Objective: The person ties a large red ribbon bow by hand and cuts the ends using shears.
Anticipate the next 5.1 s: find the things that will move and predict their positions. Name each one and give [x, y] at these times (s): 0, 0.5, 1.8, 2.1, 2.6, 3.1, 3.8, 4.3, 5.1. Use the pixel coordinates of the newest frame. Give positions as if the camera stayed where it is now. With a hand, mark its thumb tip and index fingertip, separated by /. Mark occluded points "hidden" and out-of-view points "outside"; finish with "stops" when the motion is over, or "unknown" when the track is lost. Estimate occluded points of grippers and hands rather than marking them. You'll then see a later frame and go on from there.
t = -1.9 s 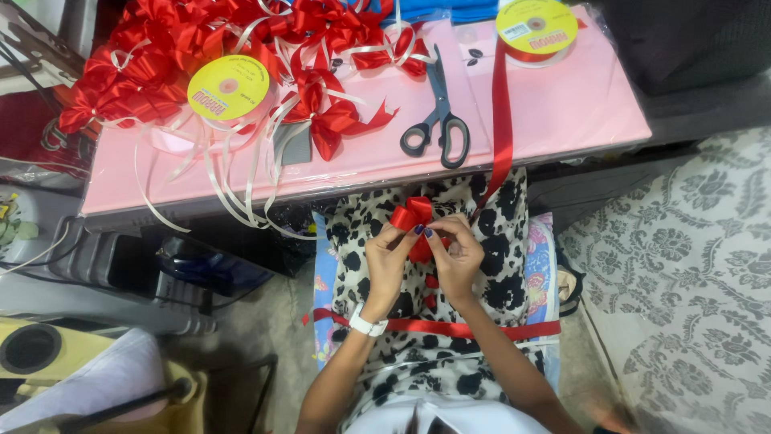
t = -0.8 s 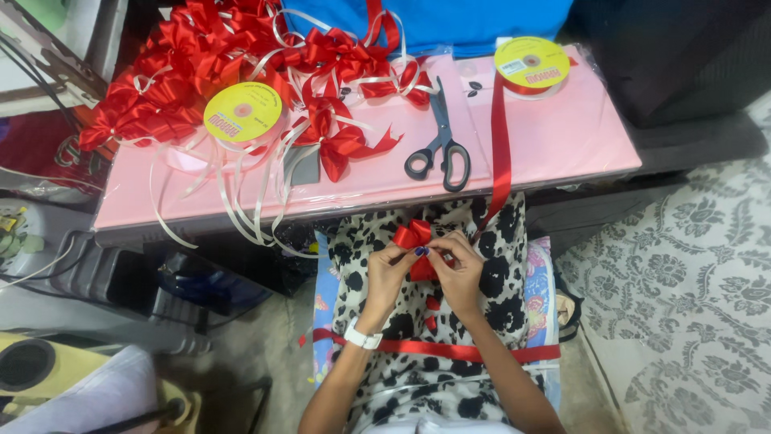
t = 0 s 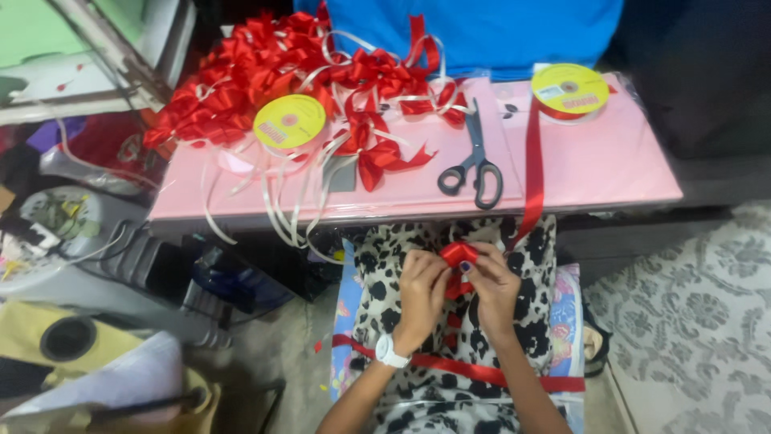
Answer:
red satin ribbon bow being tied: [458, 263] [462, 286] [449, 261] [449, 261] [440, 256] stops
left hand: [449, 265]/[451, 268] [470, 283]/[464, 290] [451, 263]/[451, 270] [452, 264]/[450, 273] [442, 256]/[443, 271] [446, 259]/[448, 267] [447, 259]/[449, 272] [447, 257]/[449, 274] [447, 257]/[447, 267]
right hand: [464, 261]/[464, 256] [485, 255]/[478, 260] [457, 263]/[458, 256] [455, 262]/[456, 250] [446, 264]/[462, 241] [454, 255]/[458, 255] stops

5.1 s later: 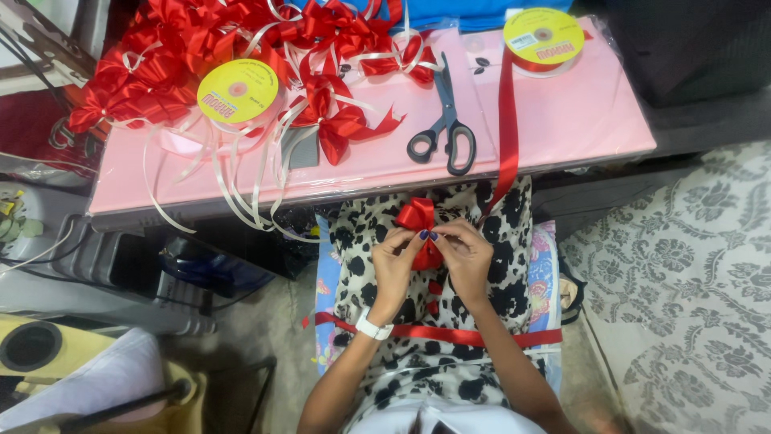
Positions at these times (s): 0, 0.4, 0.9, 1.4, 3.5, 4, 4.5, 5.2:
red satin ribbon bow being tied: [422, 229] [424, 229] [419, 229] [410, 227] hidden hidden hidden [442, 308]
red ribbon spool with yellow label: [543, 35] [543, 35] [543, 35] [543, 35] [519, 85] [514, 72] [570, 35] [554, 102]
right hand: [431, 230]/[430, 227] [432, 230]/[433, 229] [429, 231]/[427, 230] [421, 238]/[427, 229] [559, 205]/[549, 193] [519, 124]/[512, 110] [648, 34]/[641, 19] [462, 406]/[458, 400]

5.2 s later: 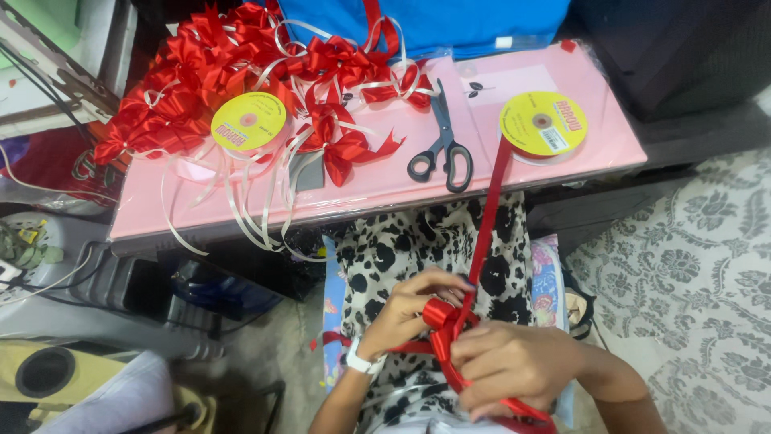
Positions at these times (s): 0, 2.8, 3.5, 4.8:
red satin ribbon bow being tied: [445, 321] hidden [298, 251] [401, 285]
red ribbon spool with yellow label: [542, 123] [551, 51] [546, 59] [546, 59]
right hand: [466, 415]/[463, 411] [574, 74]/[563, 64] [449, 295]/[432, 279] [445, 255]/[437, 254]

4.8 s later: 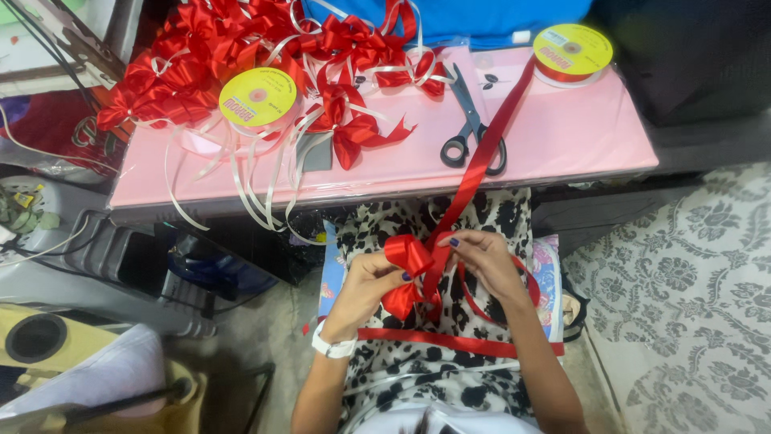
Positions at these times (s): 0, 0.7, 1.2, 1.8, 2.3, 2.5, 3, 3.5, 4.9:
red satin ribbon bow being tied: [407, 272] [429, 252] [432, 252] [431, 250] [432, 250] [433, 249] [433, 250] [434, 246] [440, 247]
left hand: [420, 269]/[429, 260] [431, 249]/[431, 258] [435, 250]/[434, 260] [435, 249]/[433, 258] [437, 249]/[437, 255] [437, 250]/[436, 254] [438, 250]/[436, 256] [433, 245]/[433, 253] [440, 247]/[438, 254]
right hand: [452, 246]/[443, 244] [440, 268]/[445, 237] [445, 263]/[453, 227] [451, 266]/[458, 220] [443, 273]/[446, 220] [444, 269]/[447, 217] [442, 266]/[445, 217] [447, 247]/[465, 226] [445, 244]/[447, 244]

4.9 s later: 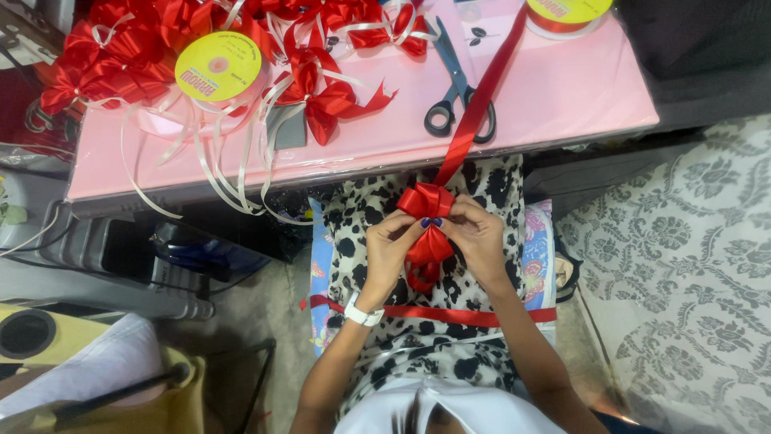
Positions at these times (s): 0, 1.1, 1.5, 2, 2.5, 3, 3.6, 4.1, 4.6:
red satin ribbon bow being tied: [428, 222] [422, 219] [421, 217] [419, 214] [420, 213] [418, 213] [422, 215] [420, 219] [409, 211]
left hand: [428, 221]/[427, 229] [423, 216]/[424, 223] [425, 214]/[425, 221] [424, 212]/[425, 219] [423, 212]/[426, 219] [422, 211]/[424, 221] [424, 212]/[425, 220] [426, 219]/[427, 214] [411, 206]/[415, 208]
right hand: [433, 218]/[435, 218] [431, 212]/[432, 211] [431, 210]/[437, 207] [426, 209]/[428, 205] [430, 208]/[431, 206] [426, 207]/[426, 205] [422, 210]/[424, 205] [420, 215]/[420, 209] [427, 205]/[429, 204]

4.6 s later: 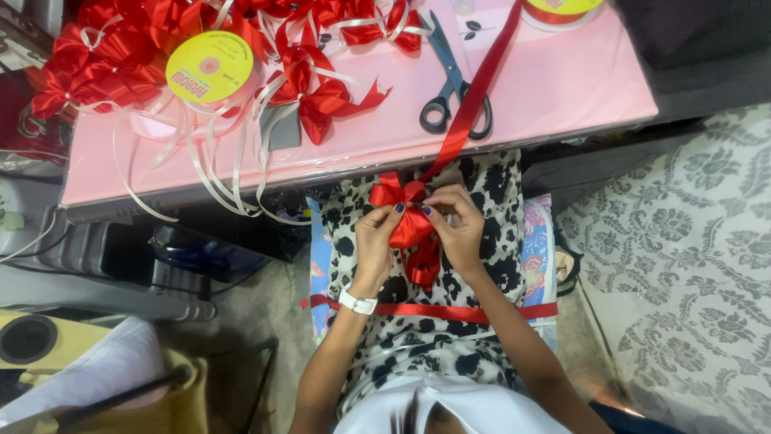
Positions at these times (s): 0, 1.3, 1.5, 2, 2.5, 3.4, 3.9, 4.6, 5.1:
red satin ribbon bow being tied: [404, 210] [411, 211] [412, 212] [412, 213] [411, 211] [410, 210] [418, 225] [401, 228] [401, 223]
left hand: [406, 204]/[410, 207] [414, 214]/[416, 214] [415, 214]/[418, 220] [417, 214]/[420, 221] [415, 210]/[419, 220] [412, 213]/[420, 211] [426, 225]/[432, 222] [404, 232]/[410, 235] [400, 224]/[404, 232]
right hand: [422, 203]/[424, 202] [425, 206]/[426, 207] [424, 205]/[423, 208] [421, 208]/[419, 209] [417, 207]/[419, 204] [425, 216]/[440, 205] [419, 206]/[419, 207] [416, 213]/[419, 195] [417, 224]/[411, 222]

